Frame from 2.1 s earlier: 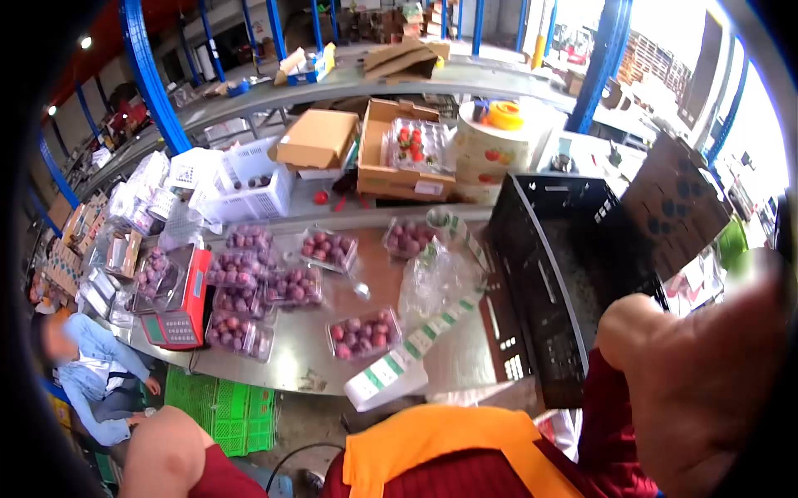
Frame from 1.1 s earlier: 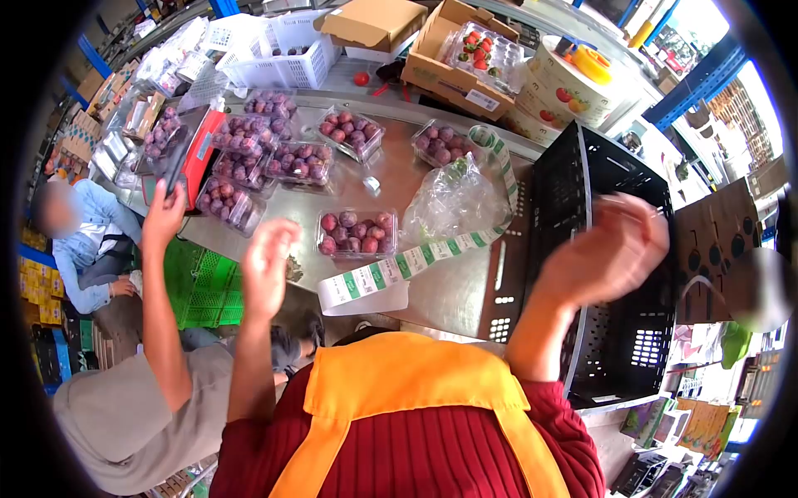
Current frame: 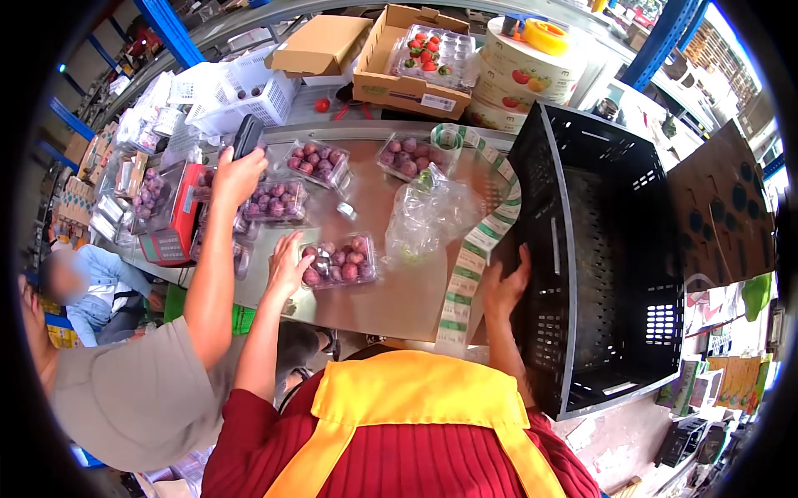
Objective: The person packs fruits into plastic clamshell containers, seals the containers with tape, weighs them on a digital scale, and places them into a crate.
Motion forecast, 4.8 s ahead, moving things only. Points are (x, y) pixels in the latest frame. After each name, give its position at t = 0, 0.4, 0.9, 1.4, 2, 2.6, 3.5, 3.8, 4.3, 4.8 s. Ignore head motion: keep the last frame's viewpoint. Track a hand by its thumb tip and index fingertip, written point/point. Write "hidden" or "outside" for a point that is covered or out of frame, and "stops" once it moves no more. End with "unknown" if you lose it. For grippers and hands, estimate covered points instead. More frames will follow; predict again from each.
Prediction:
clear clamshell of plums: (337, 261) (342, 269) (349, 278) (349, 278) (349, 278) (349, 278) (349, 278) (359, 277) (319, 282) (305, 301)
small roll of clear tape: (345, 210) (345, 210) (345, 210) (330, 234) (354, 264) (363, 283) hidden hidden hidden hidden
left hand: (315, 257)/(308, 237) (329, 277)/(317, 261) (335, 217)/(334, 203) (322, 232)/(346, 216) (338, 273)/(360, 257) (350, 272)/(347, 273) (337, 259)/(339, 254) (352, 285)/(356, 271) (300, 280)/(346, 279) (282, 295)/(318, 279)
right hand: (501, 263)/(520, 249) (402, 282)/(402, 276) (440, 246)/(455, 237) (379, 257)/(384, 248) (345, 285)/(356, 268) (356, 297)/(370, 269) (396, 295)/(400, 292) (389, 296)/(393, 292) (372, 292)/(380, 262) (351, 304)/(363, 290)

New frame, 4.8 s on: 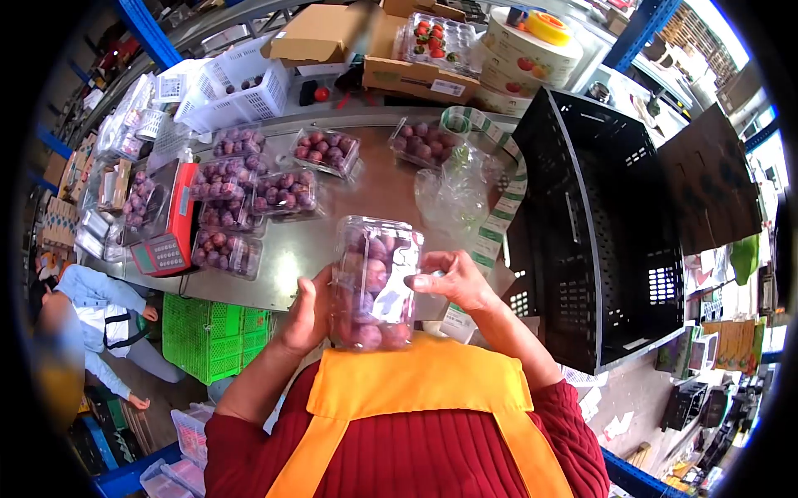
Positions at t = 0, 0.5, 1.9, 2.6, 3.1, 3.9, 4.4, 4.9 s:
clear clamshell of plums: (375, 284) (408, 283) (470, 271) (610, 165) (602, 161) stops
clear clamshell of plums: (424, 142) (424, 142) (424, 142) (424, 142) (410, 161) (386, 193) (371, 252) (371, 252)
small roll of clear tape: hidden hidden (505, 271) (518, 288) (525, 296) (443, 267) (393, 277) (405, 264)
left hand: (336, 284)/(362, 264) (373, 274)/(401, 273) (451, 283)/(454, 241) (608, 176)/(618, 162) (627, 130)/(631, 118) (390, 227)/(358, 184) (386, 276)/(387, 276) (354, 242)/(365, 249)
right hand: (410, 284)/(410, 271) (450, 280)/(445, 279) (497, 261)/(503, 260) (520, 311)/(517, 299) (531, 297)/(528, 289) (451, 266)/(440, 253) (399, 286)/(391, 268) (409, 264)/(402, 235)

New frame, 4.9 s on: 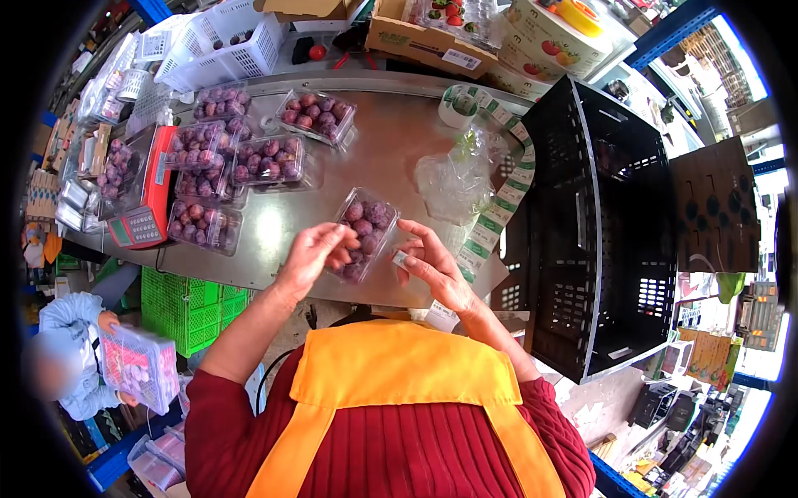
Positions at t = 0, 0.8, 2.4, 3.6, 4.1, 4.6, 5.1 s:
clear clamshell of plums: (362, 233) (362, 233) (362, 233) (356, 230) (347, 233) (358, 254) (345, 266)
small roll of clear tape: (401, 260) (381, 284) hidden hidden hidden hidden (400, 160)
left hand: (344, 230)/(357, 236) (375, 279)/(379, 279) (280, 195)/(291, 193) (337, 249)/(335, 205) (332, 249)/(330, 202) (344, 265)/(337, 211) (326, 271)/(312, 216)
right hand: (407, 262)/(400, 226) (392, 294)/(377, 256) (390, 235)/(393, 242) (387, 244)/(386, 249) (384, 249)/(383, 253) (350, 182)/(353, 194) (394, 178)/(400, 141)

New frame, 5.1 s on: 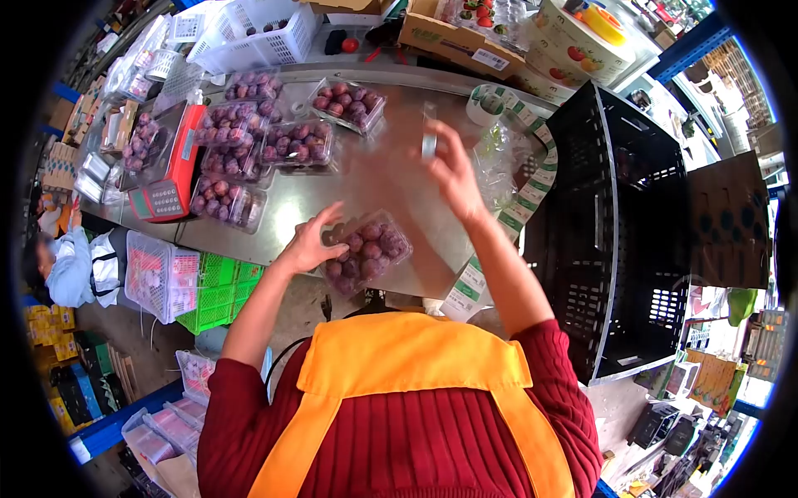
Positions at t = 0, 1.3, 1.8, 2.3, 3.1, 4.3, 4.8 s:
clear clamshell of plums: (365, 251) (364, 233) (369, 229) (362, 237) (360, 239) (348, 237) (271, 216)
small roll of clear tape: (429, 147) (405, 219) (409, 216) (409, 215) (407, 216) (376, 194) hidden
left hand: (347, 252)/(338, 198) (370, 264)/(336, 203) (370, 259)/(340, 198) (356, 219)/(371, 204) (290, 137)/(293, 133) (306, 238)/(310, 234) (206, 187)/(216, 186)
right hand: (422, 163)/(430, 129) (388, 245)/(405, 200) (394, 240)/(413, 198) (394, 240)/(415, 197) (391, 241)/(412, 198) (367, 205)/(380, 177) (268, 190)/(288, 164)

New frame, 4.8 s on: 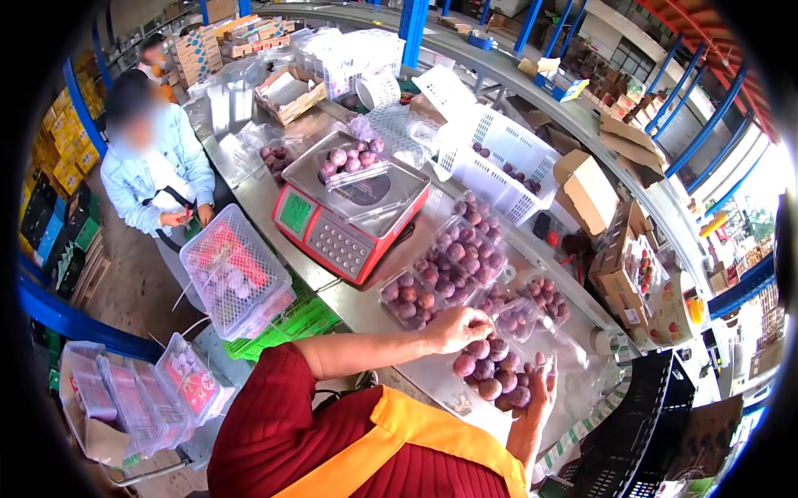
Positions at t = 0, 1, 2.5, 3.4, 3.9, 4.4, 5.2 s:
clear clamshell of plums: (494, 372) (461, 237) (494, 357) (486, 363) stops
clear clamshell of plums: (352, 159) (352, 159) (352, 159) (352, 159) (352, 159) (352, 159) (365, 178)
small roll of clear tape: hidden hidden (657, 388) (604, 426) (595, 377) (569, 376) (562, 356)
single purple plum: hidden hidden hidden (483, 357) (418, 265) (395, 170) (388, 182)
left hand: (490, 330)/(491, 333) (340, 153)/(333, 153) (480, 349)/(477, 343) (489, 368)/(496, 355) (418, 260)/(434, 256) (390, 166)/(398, 155) (364, 200)/(379, 190)
right hand: (542, 371)/(551, 355) (497, 234)/(507, 231) (650, 387)/(664, 383) (602, 423)/(613, 425) (590, 374)/(604, 373) (564, 372)/(582, 372) (555, 354)/(575, 351)

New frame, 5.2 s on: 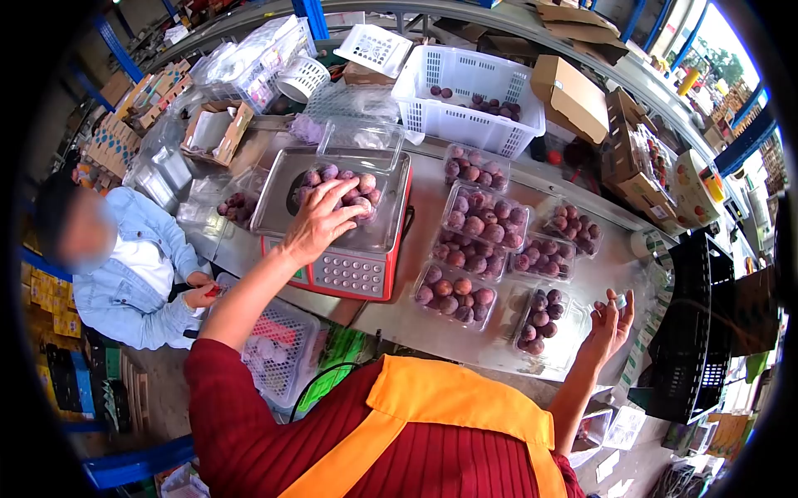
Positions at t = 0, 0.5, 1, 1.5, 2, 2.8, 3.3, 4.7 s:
clear clamshell of plums: (339, 193) (336, 194) (336, 194) (342, 195) (339, 192) (586, 344) (611, 347) (649, 365)
small roll of clear tape: (620, 301) (614, 297) (470, 245) (408, 204) (397, 197) (697, 391) (679, 404) (656, 400)
single purple plum: (367, 183) (367, 183) (367, 183) (367, 183) (367, 183) (604, 340) hidden hidden
left hand: (353, 226)/(364, 209) (214, 201)/(219, 192) (305, 120)/(312, 130) (336, 192)/(337, 161) (303, 166)/(299, 153) (583, 338)/(582, 315) (612, 358)/(606, 346) (637, 392)/(636, 394)
right hand: (614, 303)/(630, 291) (610, 297)/(626, 284) (461, 256)/(481, 224) (377, 206)/(415, 188) (362, 211)/(405, 183) (695, 389)/(706, 384) (678, 409)/(682, 397) (671, 397)/(661, 401)

